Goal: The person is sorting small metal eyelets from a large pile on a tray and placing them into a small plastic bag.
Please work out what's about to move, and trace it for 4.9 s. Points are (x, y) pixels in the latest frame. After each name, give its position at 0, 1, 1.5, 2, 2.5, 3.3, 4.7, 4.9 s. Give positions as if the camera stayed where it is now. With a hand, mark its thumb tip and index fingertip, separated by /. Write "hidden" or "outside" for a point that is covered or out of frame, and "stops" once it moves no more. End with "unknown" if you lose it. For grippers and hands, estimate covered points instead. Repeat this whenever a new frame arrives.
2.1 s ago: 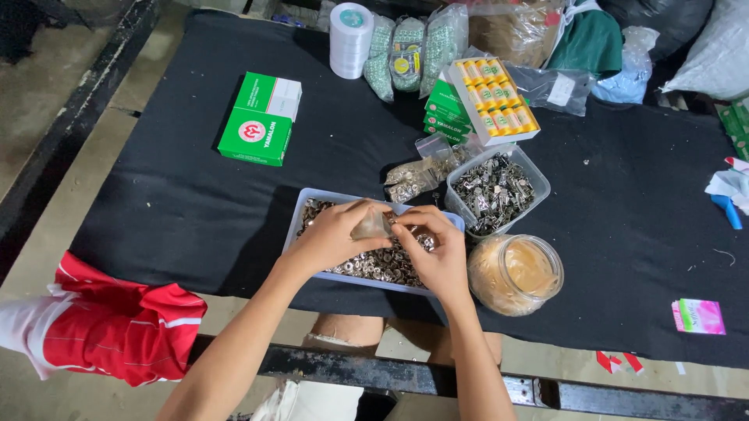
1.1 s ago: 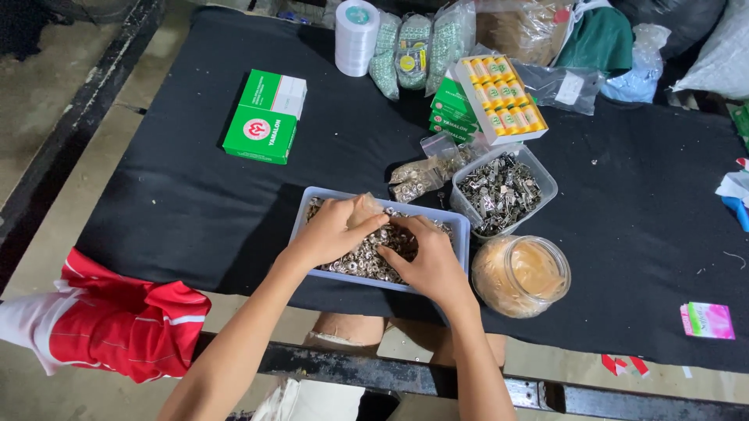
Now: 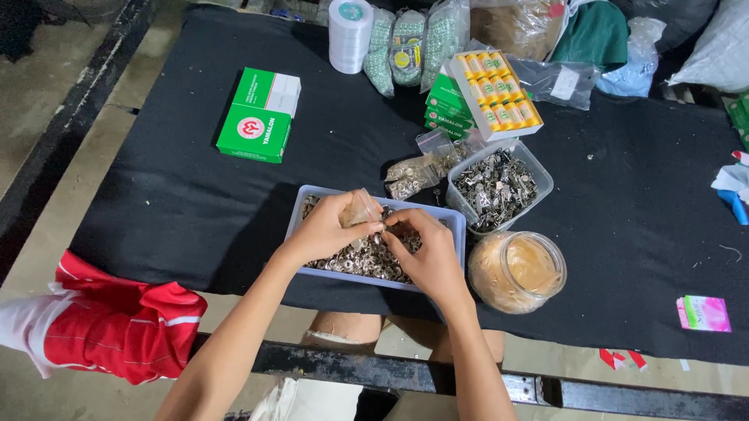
left hand: (383, 227)/(382, 214) (378, 231)/(382, 214) (379, 226)/(375, 211) (380, 239)/(380, 214) (389, 244)/(384, 216) (379, 223)/(383, 214) (377, 221)/(380, 214) (384, 222)/(385, 209)

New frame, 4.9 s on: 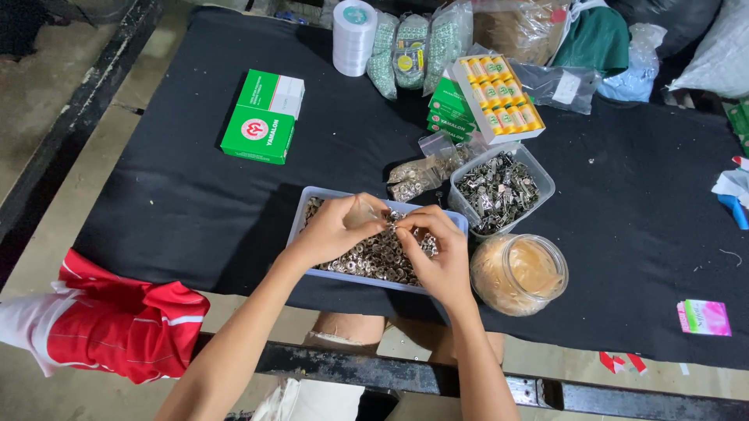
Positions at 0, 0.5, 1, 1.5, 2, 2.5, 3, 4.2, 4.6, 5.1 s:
small clear plastic bag: (363, 214) (374, 223) (356, 201) (362, 224) (353, 201) (364, 206) (365, 217) (360, 219) (358, 216) (373, 227)
left hand: (387, 224)/(388, 211) (400, 243)/(383, 217) (372, 201)/(354, 209) (379, 196)/(380, 233) (368, 198)/(350, 217) (378, 208)/(376, 226) (387, 229)/(390, 216) (385, 233)/(387, 220) (384, 228)/(388, 216) (389, 240)/(389, 224)
right hand: (399, 227)/(396, 223) (406, 221)/(389, 215) (377, 260)/(382, 230) (379, 251)/(386, 225) (427, 232)/(415, 214) (403, 232)/(399, 221) (400, 231)/(401, 221) (394, 230)/(390, 217) (391, 235)/(390, 216) (393, 231)/(394, 226)

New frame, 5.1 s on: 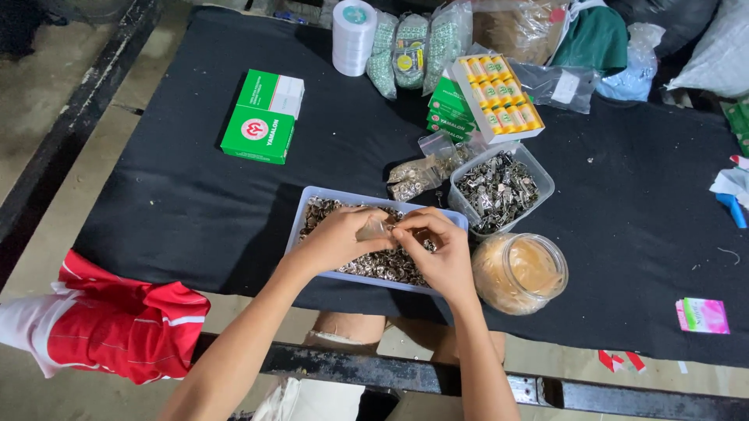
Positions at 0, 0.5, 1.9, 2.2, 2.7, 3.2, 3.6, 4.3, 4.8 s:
small clear plastic bag: (373, 227) (376, 227) (369, 209) (355, 186) (338, 181) (357, 199) (364, 213) (364, 220) (361, 214)
left hand: (389, 239)/(389, 224) (391, 256)/(400, 208) (375, 223)/(367, 219) (364, 193)/(362, 208) (346, 173)/(373, 182) (366, 208)/(360, 226) (378, 226)/(388, 204) (386, 238)/(392, 221) (383, 227)/(390, 222)
right hand: (394, 230)/(395, 225) (387, 232)/(385, 233) (402, 241)/(400, 230) (369, 244)/(373, 228) (327, 252)/(326, 249) (384, 232)/(375, 220) (385, 238)/(389, 223) (388, 232)/(390, 222) (387, 230)/(388, 225)

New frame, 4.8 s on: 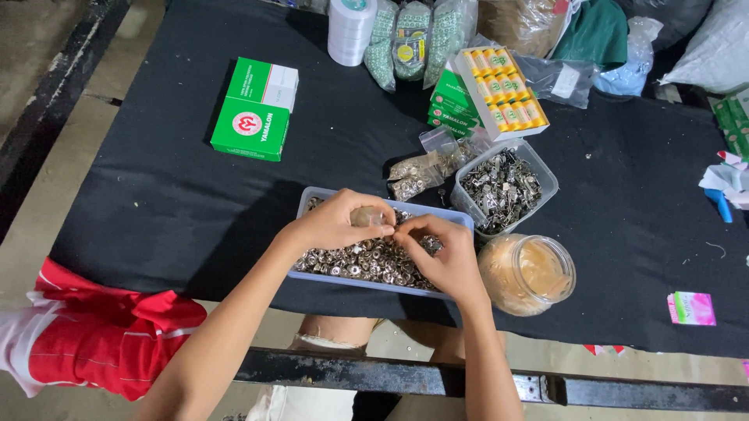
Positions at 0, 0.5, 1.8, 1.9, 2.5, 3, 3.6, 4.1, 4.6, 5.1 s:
small clear plastic bag: (367, 218) (369, 217) (358, 188) (356, 188) (361, 186) (366, 192) (369, 210) (367, 208) (370, 214) (378, 215)
small metal eyelet: hidden hidden hidden hidden hidden (386, 236) (395, 224) (396, 220) (399, 217) hidden
left hand: (392, 231)/(398, 225) (395, 229)/(399, 222) (376, 186)/(391, 174) (372, 183)/(389, 176) (375, 183)/(389, 181) (382, 195)/(395, 190) (393, 233)/(403, 204) (389, 228)/(398, 207) (391, 217)/(403, 213) (398, 230)/(400, 222)
right hand: (395, 235)/(397, 230) (397, 233)/(394, 224) (381, 242)/(375, 235) (368, 248)/(365, 242) (356, 253)/(355, 252) (387, 237)/(384, 233) (402, 230)/(399, 223) (402, 228)/(399, 222) (406, 222)/(405, 218) (407, 219)/(402, 210)

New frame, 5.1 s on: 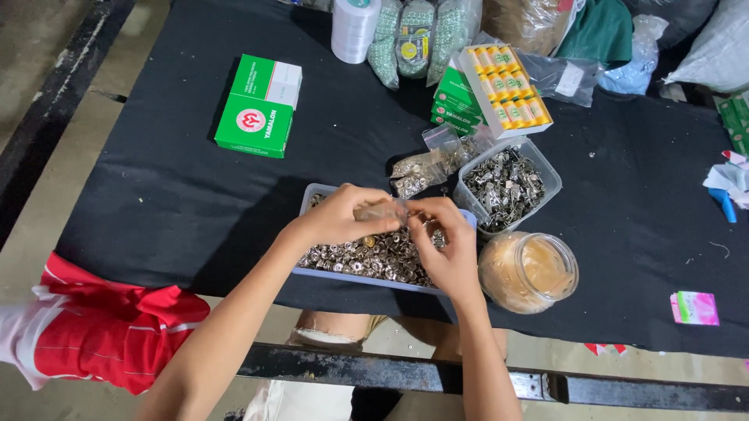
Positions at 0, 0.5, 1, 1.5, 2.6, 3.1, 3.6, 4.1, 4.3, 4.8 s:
left hand: (401, 226)/(403, 219) (391, 199)/(397, 202) (393, 202)/(400, 202) (390, 202)/(386, 197) (391, 210)/(391, 205) (391, 232)/(400, 213) (379, 227)/(400, 213) (389, 216)/(401, 205) (386, 218)/(400, 206) (391, 222)/(401, 206)
right hand: (410, 216)/(405, 207) (417, 225)/(407, 211) (414, 230)/(402, 211) (432, 226)/(419, 211) (414, 226)/(409, 219) (405, 228)/(399, 219) (413, 221)/(406, 212) (402, 231)/(402, 223) (400, 234)/(401, 222) (397, 230)/(396, 217)

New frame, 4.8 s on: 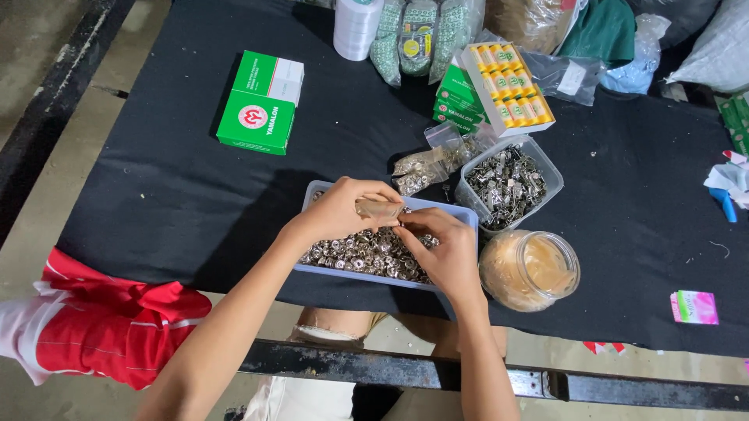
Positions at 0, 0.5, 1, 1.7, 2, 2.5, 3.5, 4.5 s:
left hand: (393, 219)/(404, 204) (396, 223)/(405, 202) (400, 229)/(403, 210) (397, 231)/(405, 213) (391, 201)/(386, 197) (389, 210)/(397, 203) (398, 227)/(411, 210) (394, 226)/(397, 217)
right hand: (400, 228)/(399, 214) (396, 228)/(393, 219) (414, 217)/(411, 210) (395, 227)/(391, 221) (428, 222)/(417, 215) (404, 221)/(405, 212) (409, 219)/(406, 217) (399, 228)/(399, 214)

